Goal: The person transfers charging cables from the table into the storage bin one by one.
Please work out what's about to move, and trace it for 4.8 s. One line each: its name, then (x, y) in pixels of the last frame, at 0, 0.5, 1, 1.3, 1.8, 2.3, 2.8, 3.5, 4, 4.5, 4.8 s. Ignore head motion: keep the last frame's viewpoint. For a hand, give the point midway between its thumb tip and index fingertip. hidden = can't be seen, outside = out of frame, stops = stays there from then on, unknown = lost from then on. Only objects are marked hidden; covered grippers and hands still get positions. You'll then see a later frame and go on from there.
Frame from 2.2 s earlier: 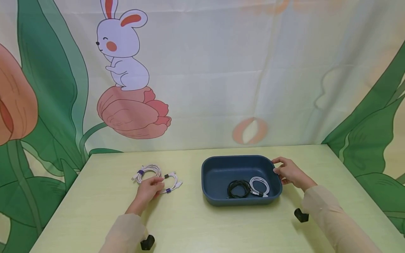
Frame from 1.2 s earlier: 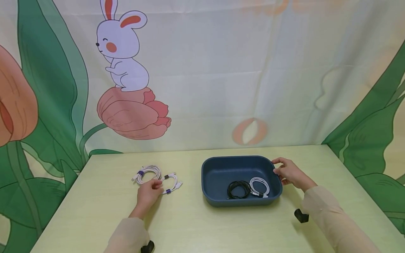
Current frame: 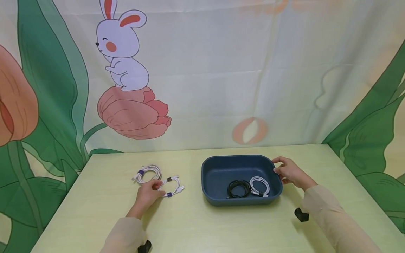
white coiled cable with blue and black ties: (169, 187) (168, 187) (169, 187) (169, 187) (169, 187) (169, 188) (169, 188) (169, 186) (170, 184) (170, 180) (173, 179)
left hand: (163, 181) (162, 181) (161, 181) (160, 181) (160, 182) (159, 182) (161, 181) (161, 177) (161, 175) (162, 173) (163, 171)

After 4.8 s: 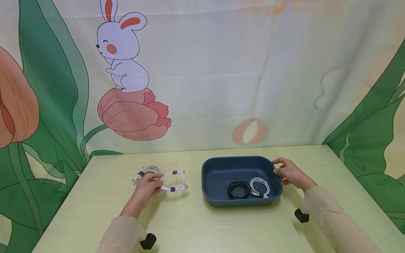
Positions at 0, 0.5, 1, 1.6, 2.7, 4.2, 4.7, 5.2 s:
white coiled cable with blue and black ties: (173, 181) (177, 176) (182, 172) (191, 169) (204, 167) (222, 167) (226, 168) (228, 168)
left hand: (164, 172) (167, 168) (172, 164) (179, 162) (192, 160) (208, 161) (212, 160) (214, 160)

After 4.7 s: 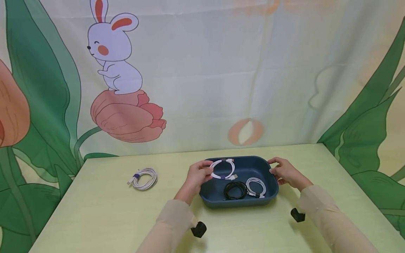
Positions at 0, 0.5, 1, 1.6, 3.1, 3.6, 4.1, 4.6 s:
white coiled cable with blue and black ties: (222, 169) (225, 169) (227, 168) (230, 168) (235, 168) (238, 169) stops
left hand: (208, 161) (210, 161) (213, 160) (216, 160) (221, 159) (223, 160) stops

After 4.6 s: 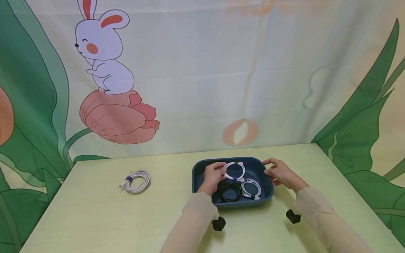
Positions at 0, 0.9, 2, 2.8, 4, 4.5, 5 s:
left hand: (220, 161) (218, 164) (217, 168) (217, 168) (222, 171) stops

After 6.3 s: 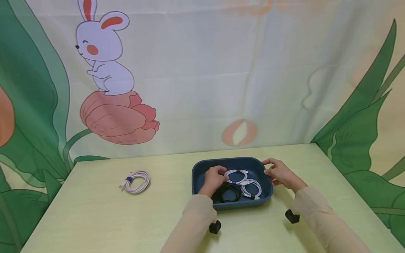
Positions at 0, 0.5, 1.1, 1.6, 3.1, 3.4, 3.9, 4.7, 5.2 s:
left hand: (220, 169) (218, 167) (215, 165) (213, 163) (203, 158) (200, 157) (196, 157) (185, 158) (180, 159)

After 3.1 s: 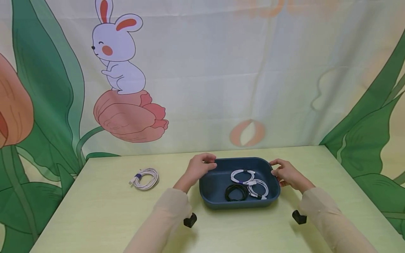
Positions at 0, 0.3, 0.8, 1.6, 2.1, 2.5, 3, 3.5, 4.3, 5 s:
left hand: (210, 157) (208, 156) (203, 156) (193, 156) (188, 158) (183, 159) (177, 160) (169, 161) (162, 163) (155, 164)

